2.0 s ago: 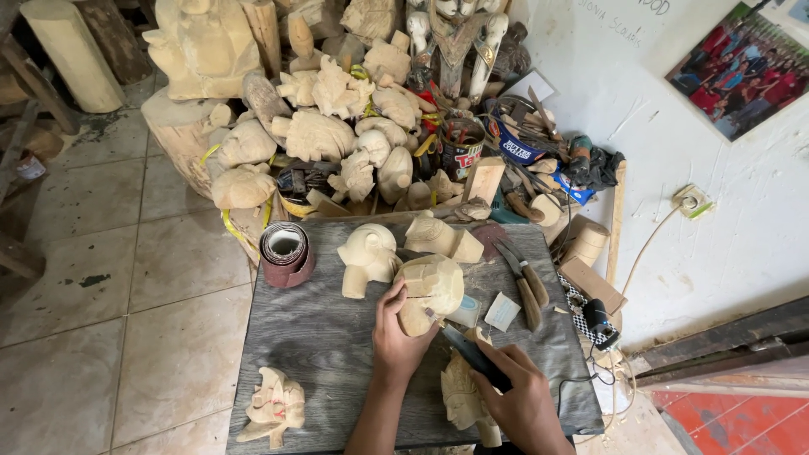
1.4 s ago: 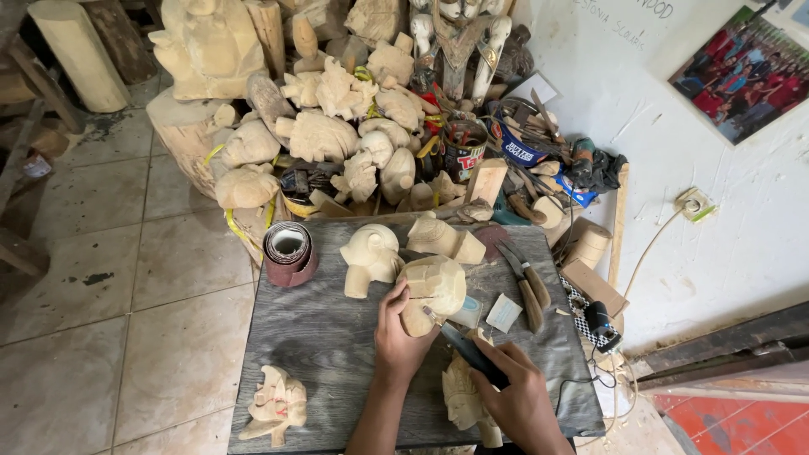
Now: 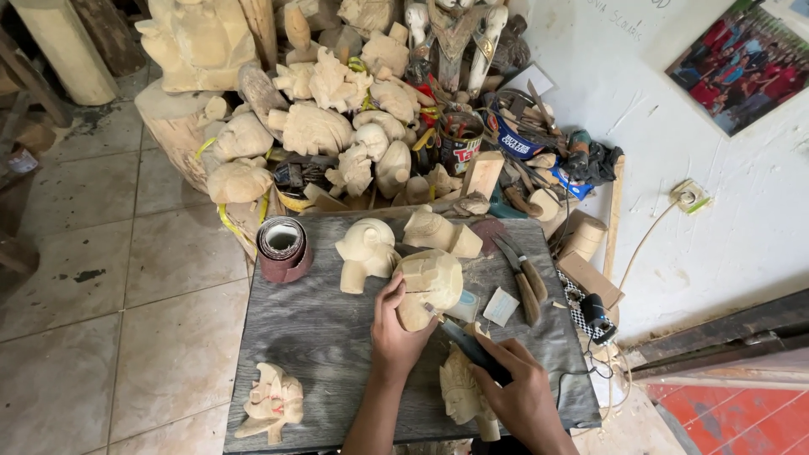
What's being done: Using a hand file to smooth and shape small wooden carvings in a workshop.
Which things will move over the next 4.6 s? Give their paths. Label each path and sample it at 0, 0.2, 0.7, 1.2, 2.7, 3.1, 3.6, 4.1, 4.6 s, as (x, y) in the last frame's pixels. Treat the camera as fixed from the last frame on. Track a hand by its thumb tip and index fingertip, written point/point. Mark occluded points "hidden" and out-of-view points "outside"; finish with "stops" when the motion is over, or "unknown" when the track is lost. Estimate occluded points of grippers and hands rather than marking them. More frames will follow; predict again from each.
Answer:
dark-handled carving tool: (469, 346) (466, 343) (465, 343) (466, 344) (481, 335) stops
right hand: (473, 368)/(476, 332) (469, 364)/(473, 327) (467, 365)/(471, 328) (470, 366)/(471, 327) (483, 359)/(489, 320) stops

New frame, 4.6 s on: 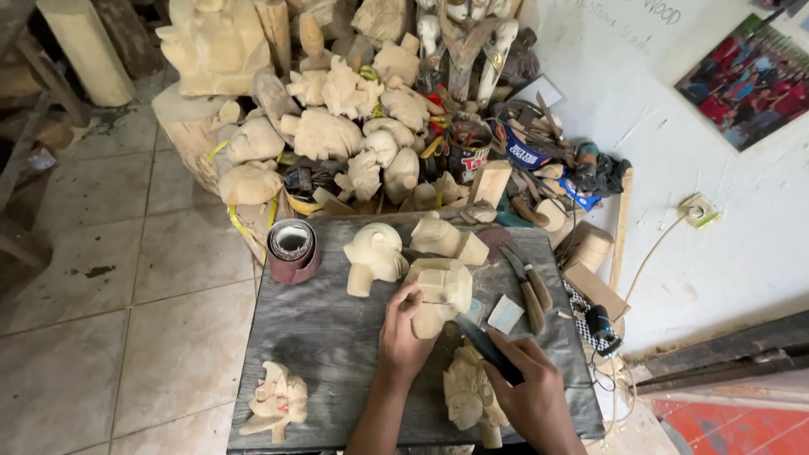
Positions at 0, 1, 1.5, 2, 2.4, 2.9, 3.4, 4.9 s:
left hand: (440, 318)/(419, 297) (438, 315)/(419, 297) (434, 312)/(419, 297) (434, 312)/(419, 297) (425, 308)/(418, 296) (432, 313)/(417, 295) (436, 315)/(414, 293) (440, 316)/(416, 294)

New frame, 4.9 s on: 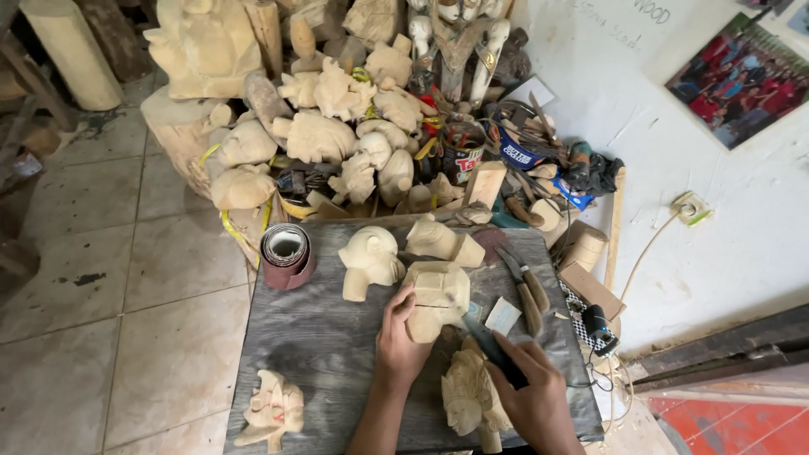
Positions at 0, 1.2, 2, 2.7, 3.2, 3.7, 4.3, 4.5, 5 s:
dark-handled carving tool: (492, 346) (485, 351) (492, 346) (479, 352) (474, 356) (475, 354) (488, 343) (483, 349) (483, 350)
right hand: (486, 366)/(496, 332) (485, 370)/(492, 337) (488, 366)/(499, 332) (481, 377)/(487, 337) (478, 377)/(479, 338) (480, 378)/(481, 336) (488, 366)/(497, 331) stops

